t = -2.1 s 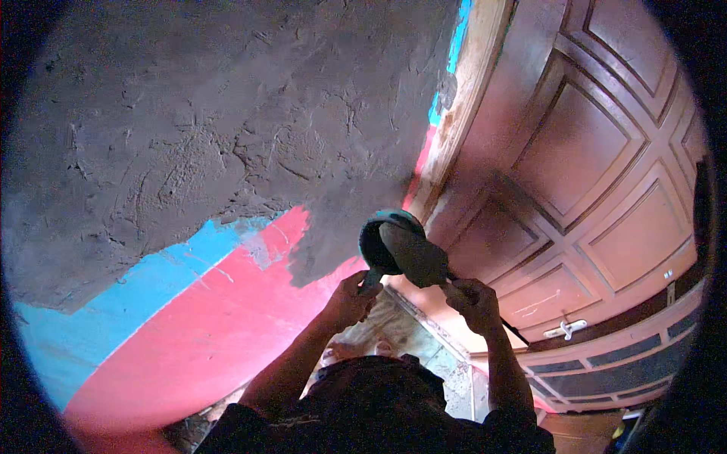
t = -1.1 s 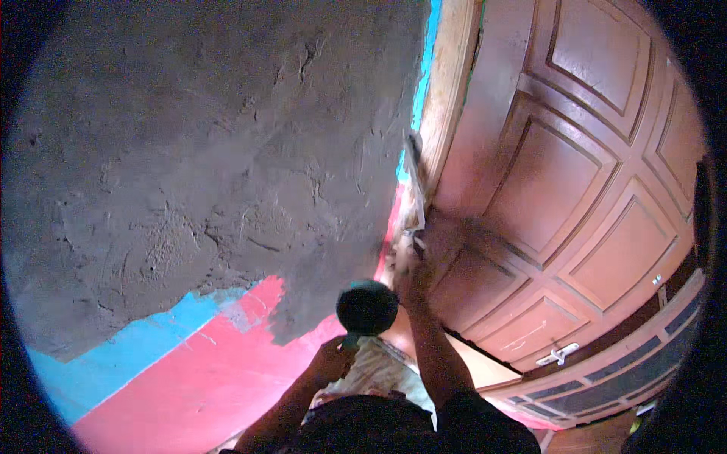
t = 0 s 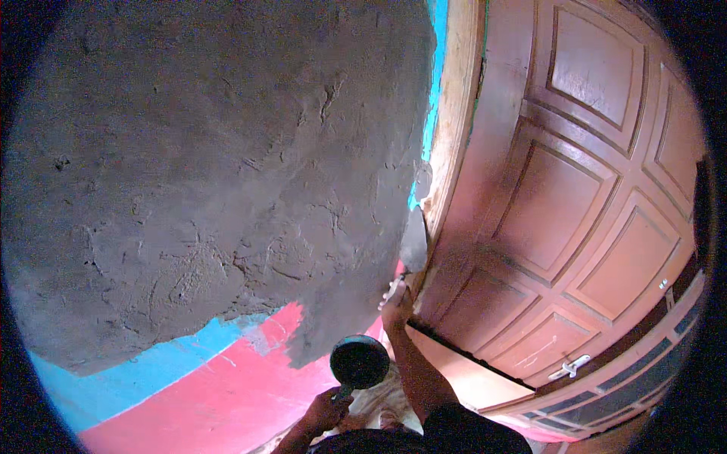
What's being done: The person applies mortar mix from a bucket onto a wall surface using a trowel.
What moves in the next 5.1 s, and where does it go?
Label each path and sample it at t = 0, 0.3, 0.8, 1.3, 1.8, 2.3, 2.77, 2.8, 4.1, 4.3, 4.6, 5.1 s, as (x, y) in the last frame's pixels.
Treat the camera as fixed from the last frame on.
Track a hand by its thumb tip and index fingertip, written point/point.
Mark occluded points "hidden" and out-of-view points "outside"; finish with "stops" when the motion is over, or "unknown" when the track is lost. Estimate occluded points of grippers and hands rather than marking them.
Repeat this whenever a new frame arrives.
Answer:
teal plastic scoop bucket with handle: (359, 362) (363, 361) (363, 359) (366, 360) (373, 356) (371, 362) (357, 365) (358, 365) (377, 343) (375, 353) (374, 356) (371, 358)
pointed metal trowel with wooden handle: (413, 245) (420, 213) (415, 217) (412, 263) (408, 352) (421, 242) (409, 222) (410, 222) (413, 338) (390, 369) (402, 371) (396, 370)
left hand: (350, 399)/(347, 397) (354, 398)/(352, 394) (354, 396)/(353, 393) (356, 396)/(356, 394) (366, 391)/(365, 389) (361, 400)/(359, 398) (354, 407)/(349, 400) (354, 407)/(350, 400) (366, 385)/(366, 376) (365, 388)/(365, 379) (368, 395)/(365, 385) (366, 397)/(362, 387)
right hand: (397, 282)/(393, 279) (403, 253)/(399, 252) (398, 262)/(394, 259) (403, 322)/(404, 316) (431, 384)/(434, 372) (416, 286)/(420, 273) (406, 259)/(408, 251) (407, 259)/(407, 252) (434, 360)/(433, 355) (423, 392)/(425, 386) (431, 394)/(429, 389) (432, 393)/(428, 382)

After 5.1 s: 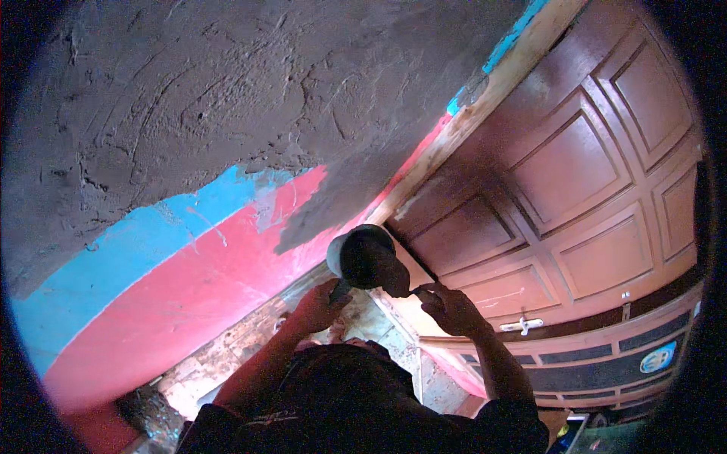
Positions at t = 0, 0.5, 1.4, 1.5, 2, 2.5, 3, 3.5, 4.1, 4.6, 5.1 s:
teal plastic scoop bucket with handle: (360, 255) (366, 252) (389, 235) (390, 234) (423, 236) (391, 216) (403, 249) (378, 249) (370, 253) (389, 244) (382, 253)
pointed metal trowel with wooden handle: (390, 274) (409, 259) (419, 271) (429, 285) (484, 268) (437, 288) (528, 119) (512, 117) (461, 205) (429, 295) (461, 255)
left hand: (349, 298)/(344, 287) (355, 294)/(349, 282) (377, 277)/(374, 273) (377, 274)/(375, 273) (393, 277)/(394, 270) (377, 263)/(378, 262) (385, 284)/(378, 287) (364, 288)/(361, 289) (359, 291)/(354, 288) (372, 284)/(371, 287) (362, 299)/(359, 286)
right hand: (424, 306)/(419, 294) (431, 301)/(425, 298) (436, 310)/(436, 298) (444, 319)/(443, 309) (474, 318)/(475, 310) (458, 317)/(454, 318) (543, 184)/(549, 169) (531, 172)/(535, 160) (487, 253)/(483, 250) (442, 332)/(445, 322) (480, 318)/(490, 295)

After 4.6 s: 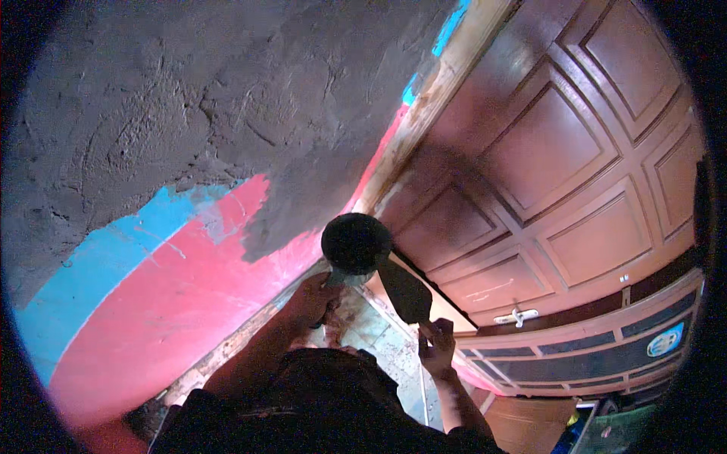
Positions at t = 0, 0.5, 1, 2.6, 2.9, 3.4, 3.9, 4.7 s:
teal plastic scoop bucket with handle: (356, 245) (348, 254) (338, 283) (310, 269) (352, 236) (383, 215) (385, 218) (382, 230)
pointed metal trowel with wooden handle: (407, 294) (432, 250) (363, 288) (365, 259) (408, 184) (448, 107) (451, 118) (448, 139)
left hand: (340, 287)/(341, 289) (331, 302)/(329, 290) (325, 336)/(319, 316) (301, 330)/(300, 308) (333, 287)/(338, 273) (371, 261)/(365, 249) (373, 263)/(367, 248) (372, 272)/(364, 266)
right hand: (424, 330)/(424, 320) (458, 316)/(468, 291) (410, 286)/(394, 272) (395, 302)/(392, 302) (422, 244)/(423, 242) (469, 159)/(452, 160) (477, 171)/(462, 172) (470, 185)/(458, 187)

